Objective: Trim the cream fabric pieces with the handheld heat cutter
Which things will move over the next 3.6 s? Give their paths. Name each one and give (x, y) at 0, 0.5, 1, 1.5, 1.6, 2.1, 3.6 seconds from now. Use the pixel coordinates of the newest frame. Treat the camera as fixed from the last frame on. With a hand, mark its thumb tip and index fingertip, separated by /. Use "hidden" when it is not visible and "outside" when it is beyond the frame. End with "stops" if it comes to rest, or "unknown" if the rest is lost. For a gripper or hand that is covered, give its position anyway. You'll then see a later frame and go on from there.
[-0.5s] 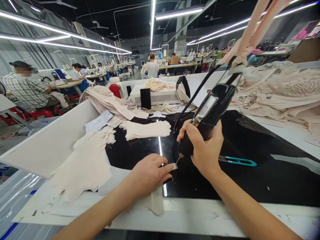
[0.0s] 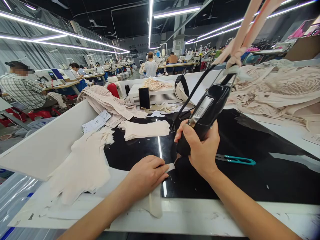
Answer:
black handheld heat cutter: (206, 114) (202, 116) (206, 118) (211, 118) (212, 117) (206, 114) (204, 122)
left hand: (169, 173)/(169, 169) (168, 173)/(169, 169) (168, 174)/(169, 168) (162, 176)/(162, 174) stops
right hand: (178, 124)/(190, 123) (176, 125)/(188, 125) (178, 129)/(191, 128) (181, 131)/(193, 128) (181, 131)/(194, 128) (180, 126)/(191, 122) (176, 133)/(186, 128)

